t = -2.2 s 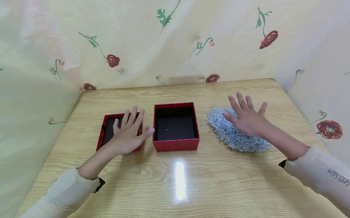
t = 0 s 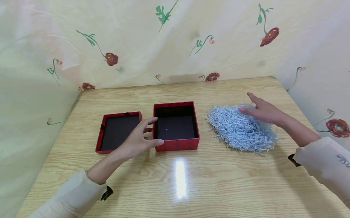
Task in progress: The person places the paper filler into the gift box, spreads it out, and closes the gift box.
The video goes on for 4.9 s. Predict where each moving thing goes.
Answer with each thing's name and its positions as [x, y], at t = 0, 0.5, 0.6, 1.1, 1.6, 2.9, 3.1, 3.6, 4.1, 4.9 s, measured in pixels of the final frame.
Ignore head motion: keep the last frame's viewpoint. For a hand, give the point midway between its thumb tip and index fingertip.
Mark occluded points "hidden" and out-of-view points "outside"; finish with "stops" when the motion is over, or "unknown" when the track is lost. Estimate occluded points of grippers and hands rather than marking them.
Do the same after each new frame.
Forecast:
light blue shredded paper filler: [241, 128] [241, 128] [241, 128] [239, 131] [238, 131] [244, 124] [245, 121] [248, 113] [248, 109] [246, 103]
right hand: [250, 100] [245, 107] [245, 109] [241, 122] [240, 126] [250, 114] [252, 112] [252, 105] [253, 101] [251, 94]

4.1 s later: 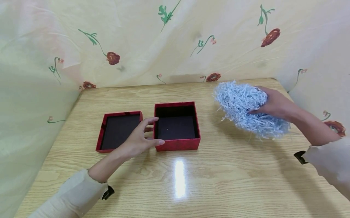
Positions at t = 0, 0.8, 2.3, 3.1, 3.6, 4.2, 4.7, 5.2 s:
light blue shredded paper filler: [249, 109] [247, 103] [241, 94] [221, 96] [210, 99] [199, 105] [191, 110] [183, 115]
right hand: [253, 101] [252, 94] [244, 84] [224, 85] [214, 89] [202, 94] [197, 98] [190, 104]

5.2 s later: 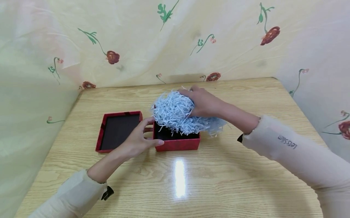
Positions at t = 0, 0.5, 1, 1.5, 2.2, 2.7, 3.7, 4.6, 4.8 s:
light blue shredded paper filler: [183, 114] [178, 118] [175, 122] stops
right hand: [190, 103] [182, 108] [177, 115] [173, 122] [176, 117] [179, 115] [166, 128] [168, 120] [173, 121]

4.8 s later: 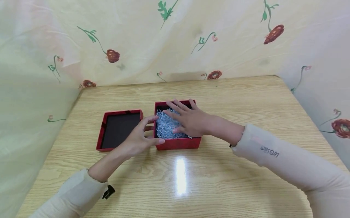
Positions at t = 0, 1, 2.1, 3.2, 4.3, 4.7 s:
left hand: [167, 128] [166, 129] [166, 128] [162, 124] [135, 117] [127, 117]

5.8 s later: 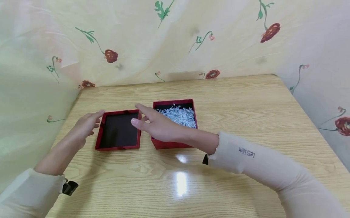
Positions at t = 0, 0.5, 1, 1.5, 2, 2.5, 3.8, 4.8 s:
red gift box lid with ribbon bow: [119, 130] [119, 130] [119, 130] [119, 130] [119, 129] [119, 128] [109, 115] [136, 101]
left hand: [107, 112] [104, 115] [106, 122] [105, 123] [108, 125] [108, 124] [95, 109] [123, 97]
right hand: [139, 112] [127, 129] [133, 138] [138, 132] [139, 133] [138, 133] [126, 124] [162, 110]

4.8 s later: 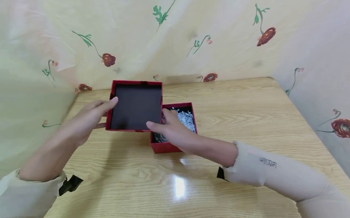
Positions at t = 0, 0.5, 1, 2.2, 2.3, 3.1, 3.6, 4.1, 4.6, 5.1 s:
red gift box lid with ribbon bow: [136, 106] [160, 103] [168, 103] [171, 96] [172, 97] [170, 103] [171, 104] [174, 105] stops
left hand: [122, 102] [146, 102] [152, 103] [147, 94] [146, 95] [147, 95] [145, 105] [149, 109] [150, 113] [150, 116]
right hand: [161, 115] [188, 112] [197, 110] [206, 100] [207, 99] [201, 100] [207, 104] [207, 106] [208, 110] [208, 112]

